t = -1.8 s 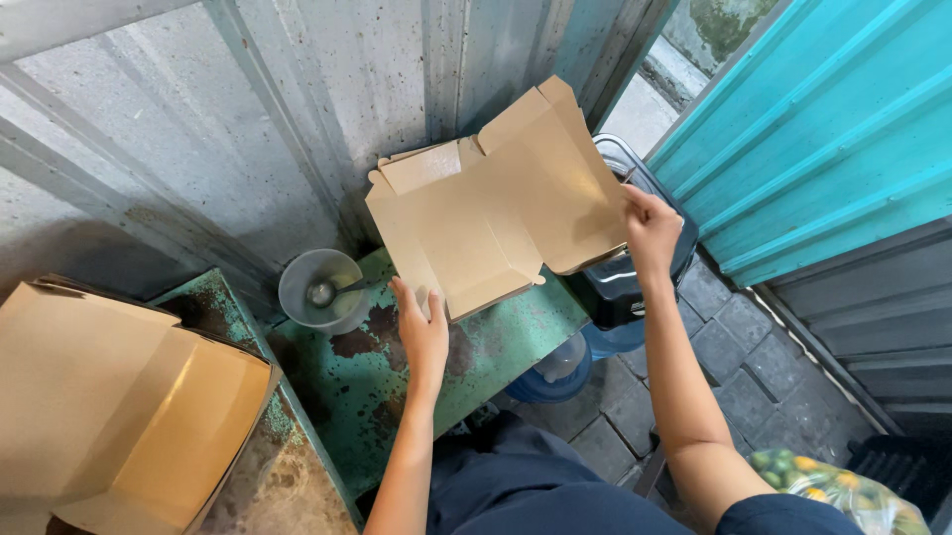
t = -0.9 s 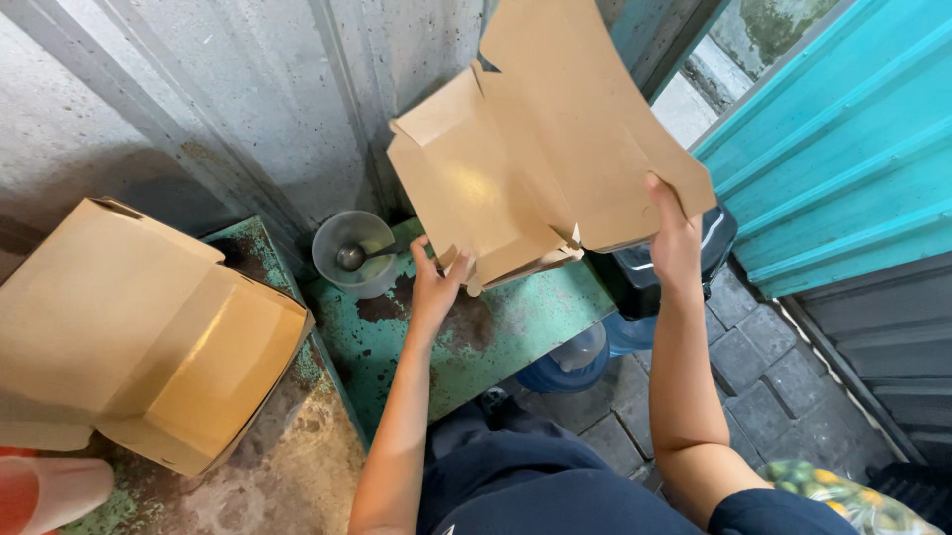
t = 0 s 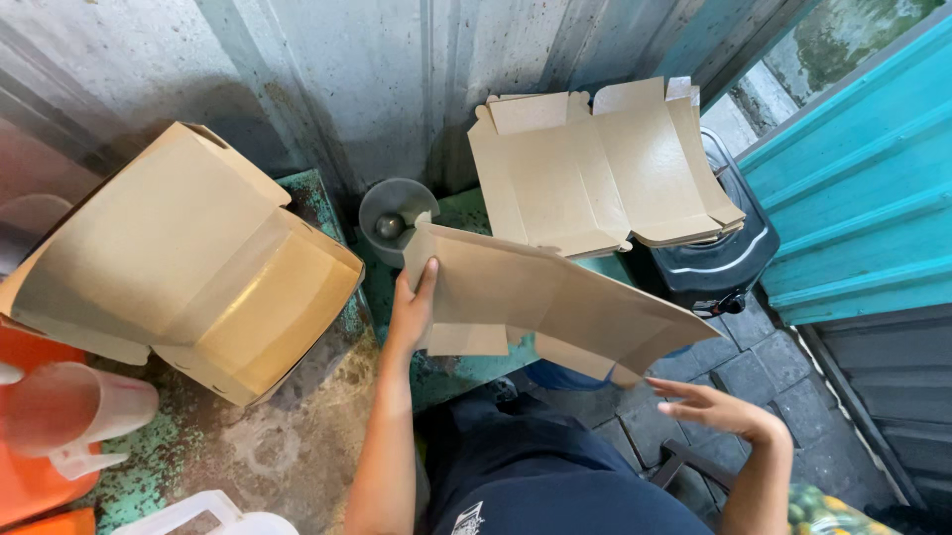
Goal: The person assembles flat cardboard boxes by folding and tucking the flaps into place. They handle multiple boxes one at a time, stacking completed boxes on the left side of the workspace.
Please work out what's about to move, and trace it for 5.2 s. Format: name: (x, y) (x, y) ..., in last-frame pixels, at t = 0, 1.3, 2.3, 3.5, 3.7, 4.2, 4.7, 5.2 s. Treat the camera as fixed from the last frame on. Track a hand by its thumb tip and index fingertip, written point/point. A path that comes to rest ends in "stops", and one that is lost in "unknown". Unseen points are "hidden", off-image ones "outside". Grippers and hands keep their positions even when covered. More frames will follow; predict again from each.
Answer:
brown cardboard box blank: (543, 302) (561, 309) (509, 315) (507, 296) (505, 292) (513, 295) stops
left hand: (433, 262)/(435, 252) (455, 315)/(481, 266) (452, 299)/(437, 270) (467, 290)/(470, 280) (471, 290)/(478, 281) (478, 289)/(483, 279) stops
right hand: (664, 403)/(651, 381) (497, 316)/(483, 298) (475, 294)/(472, 302) (481, 269)/(483, 265) (479, 270)/(485, 264) stops

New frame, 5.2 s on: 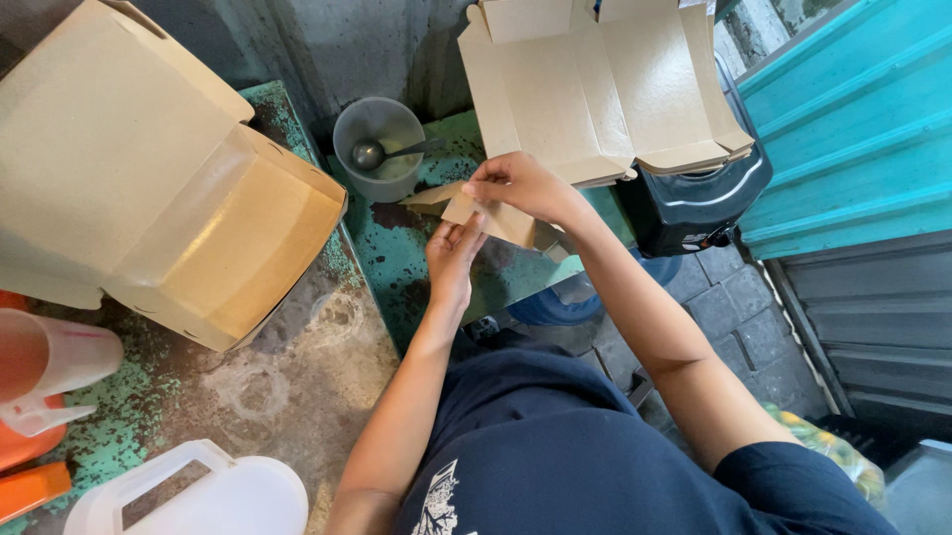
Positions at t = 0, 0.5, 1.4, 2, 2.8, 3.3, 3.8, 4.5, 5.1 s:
brown cardboard box blank: (510, 224) (498, 224) (500, 229) (494, 225) (504, 234) (505, 225) (495, 232) (494, 239) (487, 232)
left hand: (476, 220)/(473, 207) (467, 220)/(473, 220) (474, 224)/(468, 218) (475, 220)/(464, 220) (459, 215)/(453, 210) (498, 234)/(495, 221) (517, 265)/(514, 244) (524, 274)/(518, 249) (526, 273)/(520, 247)
right hand: (467, 191)/(472, 194) (473, 191)/(480, 185) (480, 199)/(490, 195) (482, 198)/(490, 189) (533, 255)/(527, 247) (538, 235)/(540, 234) (545, 241)/(551, 236) (549, 247)/(554, 239) (543, 254)/(539, 248)

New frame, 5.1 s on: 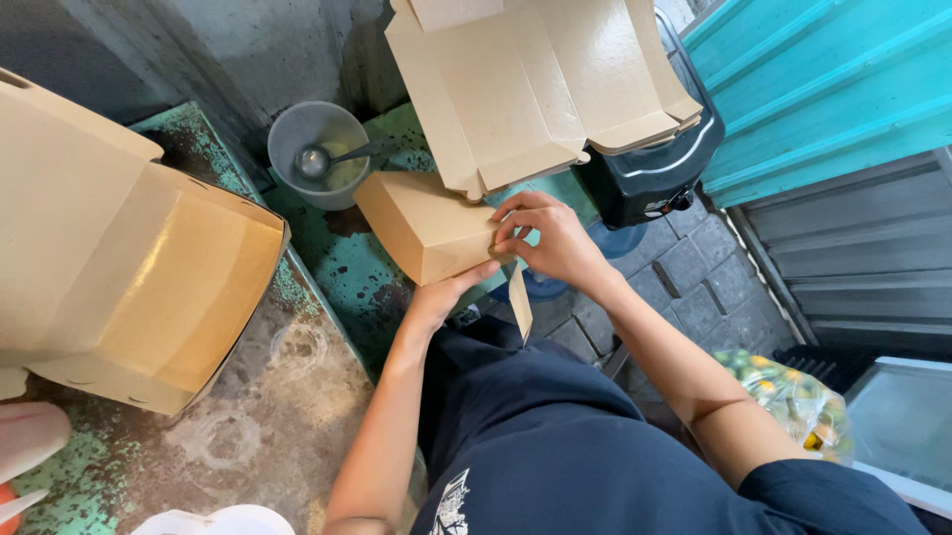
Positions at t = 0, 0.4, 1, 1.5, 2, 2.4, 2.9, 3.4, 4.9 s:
brown cardboard box blank: (446, 230) (444, 233) (500, 297) (441, 204) (431, 235) (461, 242) (450, 240) (455, 247) (461, 237)
left hand: (492, 266)/(483, 239) (494, 266)/(487, 242) (573, 352)/(575, 319) (455, 291)/(471, 271) (443, 281)/(452, 246) (473, 267)/(462, 224) (476, 276)/(447, 229) (474, 277)/(456, 246) (477, 263)/(487, 267)
right hand: (505, 247)/(500, 242) (506, 246)/(502, 234) (490, 216)/(452, 210) (458, 141)/(454, 146) (437, 230)/(428, 221) (484, 282)/(481, 268) (500, 284)/(505, 281) (503, 277)/(509, 282) (509, 278)/(510, 275)

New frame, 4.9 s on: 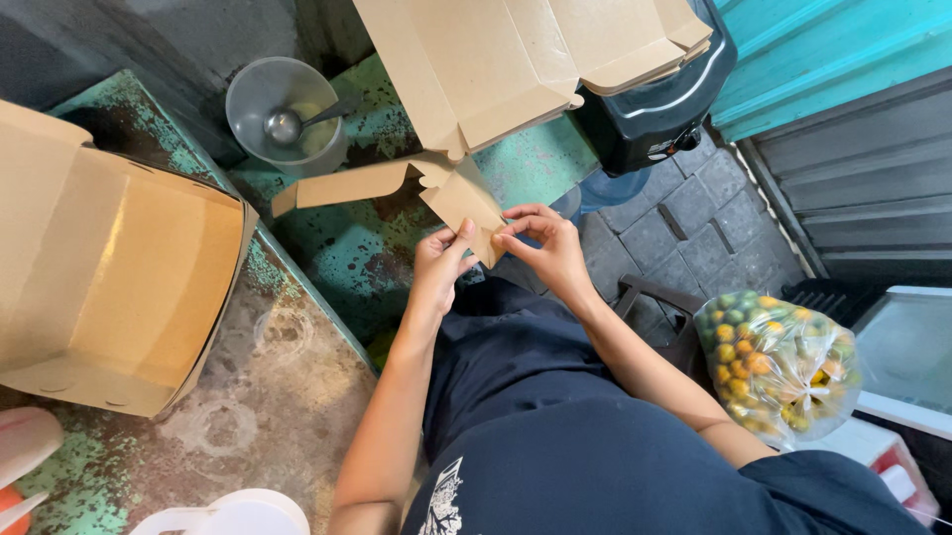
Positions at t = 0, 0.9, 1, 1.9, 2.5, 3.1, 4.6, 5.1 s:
brown cardboard box blank: (449, 196) (448, 196) (448, 196) (455, 198) (436, 220) (438, 211) (431, 213) (440, 218)
left hand: (468, 223)/(480, 226) (443, 210)/(455, 216) (444, 215)/(443, 211) (471, 253)/(469, 222) (458, 246)/(458, 235) (465, 247)/(462, 231) (477, 236)/(476, 231) (490, 242)/(500, 222)
right hand: (503, 237)/(503, 234) (486, 258)/(490, 250) (485, 262)/(491, 253) (492, 215)/(486, 229) (481, 238)/(498, 247) (484, 241)/(497, 249) (496, 226)/(501, 229) (485, 238)/(482, 198)

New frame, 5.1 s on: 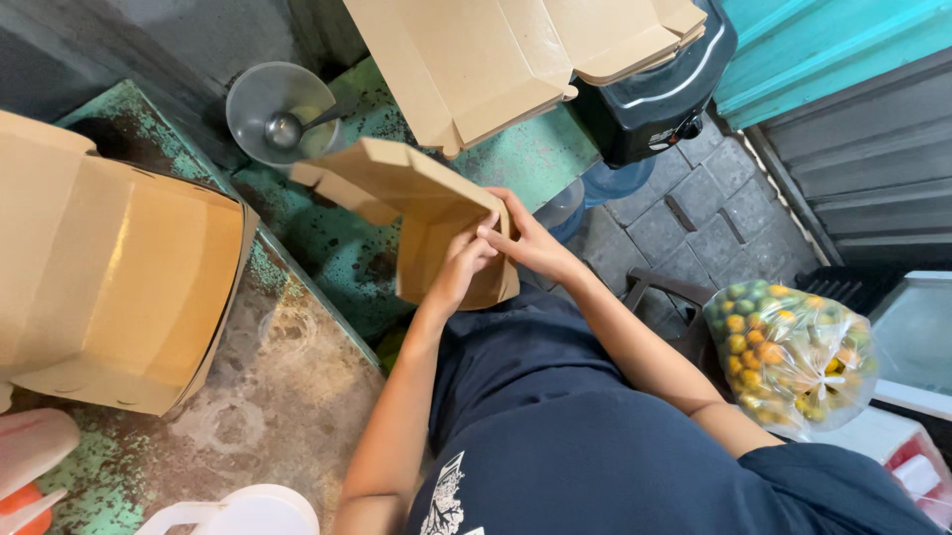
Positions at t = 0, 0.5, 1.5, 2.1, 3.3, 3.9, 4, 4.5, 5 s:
brown cardboard box blank: (439, 215) (471, 220) (452, 204) (446, 203) (432, 211) (414, 214) stops
left hand: (489, 238)/(499, 218) (404, 201)/(446, 202) (459, 224)/(435, 197) (468, 215)/(456, 199) (463, 216)/(454, 203) (461, 212)/(453, 207) (463, 214)/(457, 212) stops
right hand: (483, 234)/(480, 194) (527, 207)/(510, 184) (499, 216)/(492, 201) (492, 213)/(487, 199) (478, 204)/(477, 191) (480, 202)/(479, 194) (476, 205)/(475, 196) (479, 200)/(477, 192) (481, 198)/(481, 190)

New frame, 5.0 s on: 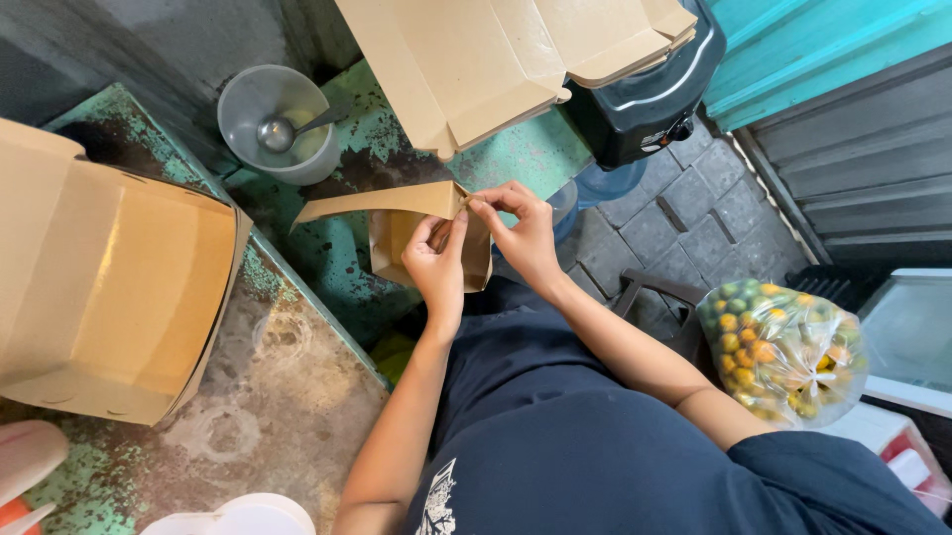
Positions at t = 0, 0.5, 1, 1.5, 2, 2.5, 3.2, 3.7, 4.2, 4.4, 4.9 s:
brown cardboard box blank: (414, 220) (418, 225) (433, 214) (448, 203) (437, 213) (411, 218) (409, 220) (420, 236) (437, 229) (427, 217) (411, 219)

